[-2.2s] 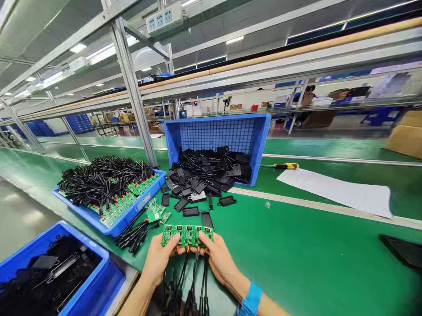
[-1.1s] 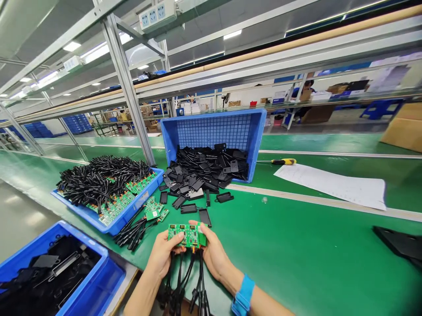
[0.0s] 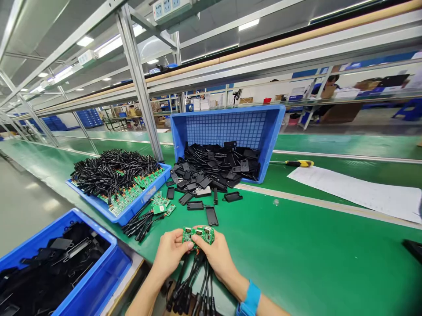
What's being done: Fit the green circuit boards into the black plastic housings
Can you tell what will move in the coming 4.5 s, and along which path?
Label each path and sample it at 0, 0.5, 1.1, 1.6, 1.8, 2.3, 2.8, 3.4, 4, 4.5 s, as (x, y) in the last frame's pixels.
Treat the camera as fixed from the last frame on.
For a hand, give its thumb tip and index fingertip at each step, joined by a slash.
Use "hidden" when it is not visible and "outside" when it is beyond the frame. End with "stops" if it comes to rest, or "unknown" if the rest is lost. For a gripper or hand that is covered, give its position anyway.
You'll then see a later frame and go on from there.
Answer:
panel of green circuit boards with cables: (198, 235) (201, 238) (182, 239) (166, 212) (161, 203) stops
green circuit board with cables: hidden hidden hidden (208, 235) (219, 237) (233, 211) (228, 207) (226, 207) (222, 208) (223, 210)
black plastic housing base: (211, 216) (211, 216) (211, 216) (211, 216) (211, 216) (217, 200) (224, 206) (224, 206) (222, 206) (223, 209)
left hand: (197, 244)/(195, 242) (197, 244)/(197, 243) (189, 259)/(190, 232) (169, 204)/(168, 190) (201, 211)/(209, 200) (218, 206)/(223, 195) (228, 209)/(229, 199) (228, 208)/(229, 197) (228, 202)/(225, 201) (228, 204)/(225, 203)

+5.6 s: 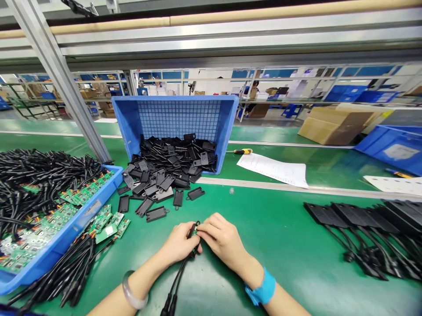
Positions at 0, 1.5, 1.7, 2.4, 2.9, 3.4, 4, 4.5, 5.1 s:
green circuit board with cables: (194, 231) (188, 221) (187, 221) (189, 218) hidden hidden hidden hidden hidden
black plastic housing base: (193, 232) (188, 222) (187, 222) (190, 219) (193, 222) (195, 220) (257, 215) stops
black plastic housing cover: hidden hidden (196, 173) (204, 212) (195, 219) (196, 217) (257, 213) stops
green circuit board with cables: hidden hidden hidden hidden hidden hidden hidden (157, 209) (188, 213)
black plastic housing base: hidden hidden hidden (156, 214) (156, 214) (156, 214) (156, 214) (165, 216) (177, 219)
left hand: (199, 240)/(202, 239) (200, 224)/(193, 214) (199, 224)/(194, 215) (203, 229)/(199, 218) (207, 234)/(205, 223) (206, 235)/(202, 210) (107, 223)/(109, 214) (144, 219)/(146, 215) (188, 220)/(184, 214)
right hand: (200, 230)/(197, 232) (200, 165)/(196, 161) (195, 174)/(191, 171) (207, 204)/(207, 202) (199, 212)/(201, 208) (195, 215)/(194, 204) (216, 215)/(211, 202) (180, 244)/(172, 230) (192, 226)/(193, 220)

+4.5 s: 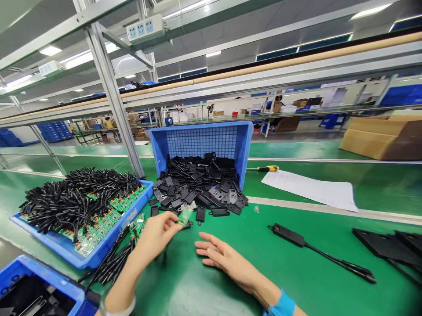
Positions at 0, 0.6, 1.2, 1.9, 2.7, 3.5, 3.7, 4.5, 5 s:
green circuit board with cables: (185, 217) (212, 224) (208, 223) (204, 226) (204, 227) (209, 233) (210, 235) (208, 236) (207, 225)
black plastic housing base: (190, 227) (202, 230) (207, 226) (204, 227) (204, 227) (208, 233) (209, 235) (208, 236) (206, 224)
left hand: (175, 224)/(176, 221) (212, 230)/(208, 225) (208, 224)/(207, 214) (207, 220)/(205, 215) (205, 219)/(201, 215) (217, 234)/(214, 235) (216, 238)/(217, 239) (216, 237)/(216, 237) (216, 231)/(211, 223)
right hand: (206, 248)/(198, 238) (217, 236)/(217, 231) (219, 232)/(214, 225) (214, 237)/(208, 231) (212, 236)/(216, 247) (217, 231)/(212, 232) (216, 233)/(213, 235) (218, 229)/(218, 234) (251, 200)/(253, 201)

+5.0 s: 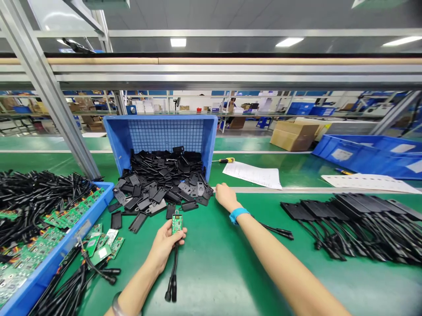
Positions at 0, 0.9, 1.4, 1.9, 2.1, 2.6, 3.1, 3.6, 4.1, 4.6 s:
black plastic housing base: (177, 226) (178, 226) (182, 229) (187, 235) (189, 236) (193, 225) (234, 216) (243, 219) stops
black plastic housing cover: hidden hidden (192, 228) (188, 232) (190, 234) (193, 223) (234, 214) (243, 218) stops
green circuit board with cables: hidden hidden hidden hidden hidden hidden hidden hidden (150, 213) (195, 217)
left hand: (187, 230)/(181, 221) (189, 233)/(182, 222) (195, 245)/(190, 229) (199, 250)/(196, 232) (199, 246)/(197, 234) (200, 254)/(192, 219) (169, 234)/(173, 220) (92, 249)/(83, 241) (149, 225)/(148, 214) (164, 206)/(164, 191)
right hand: (215, 191)/(217, 192) (205, 196)/(206, 190) (196, 213)/(194, 212) (191, 222)/(196, 222) (193, 219)/(192, 225) (194, 232)/(191, 214) (237, 218)/(232, 212) (200, 237)/(194, 234) (186, 245)/(179, 235) (199, 227)/(198, 236)

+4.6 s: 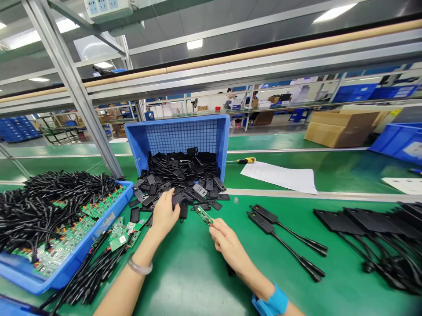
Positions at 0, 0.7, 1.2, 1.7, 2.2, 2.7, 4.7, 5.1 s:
green circuit board with cables: (204, 216) (198, 221) (197, 222) (196, 223) (196, 223) (193, 226) (200, 233) (203, 238)
black plastic housing base: (177, 200) (196, 223) (195, 224) (194, 225) (195, 224) (193, 226) (199, 232) (201, 238)
left hand: (176, 204)/(176, 190) (196, 228)/(195, 210) (195, 225)/(196, 209) (198, 227)/(197, 214) (198, 227)/(196, 211) (196, 221)/(195, 218) unknown
right hand: (207, 226)/(206, 235) (208, 224)/(210, 227) (206, 225)/(208, 232) (204, 226)/(211, 229) (205, 227)/(211, 231) (201, 230)/(207, 235) (199, 231)/(202, 230) (202, 233)/(203, 232)

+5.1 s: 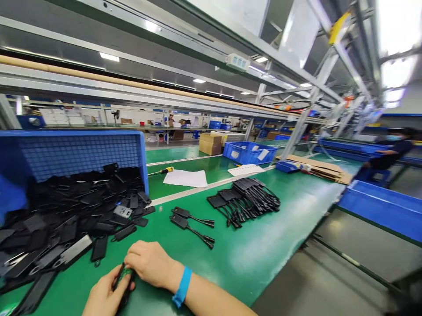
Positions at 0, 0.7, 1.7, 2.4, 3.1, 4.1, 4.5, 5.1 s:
green circuit board with cables: (125, 275) (114, 261) hidden hidden hidden hidden hidden hidden
black plastic housing base: (123, 276) (106, 265) (115, 274) (125, 257) (175, 228) stops
black plastic housing cover: hidden (136, 224) (115, 270) (125, 255) (175, 227) stops
green circuit board with cables: hidden hidden hidden hidden hidden (123, 244) (115, 260) (112, 260)
black plastic housing base: hidden (96, 253) (96, 253) (96, 253) (96, 253) (99, 260) (108, 269) (111, 265)
right hand: (124, 268)/(126, 267) (144, 216)/(145, 216) (126, 256)/(130, 248) (131, 261)/(130, 239) (160, 237)/(157, 234) (132, 251)/(129, 243) (130, 261)/(126, 256) (130, 261)/(123, 255)

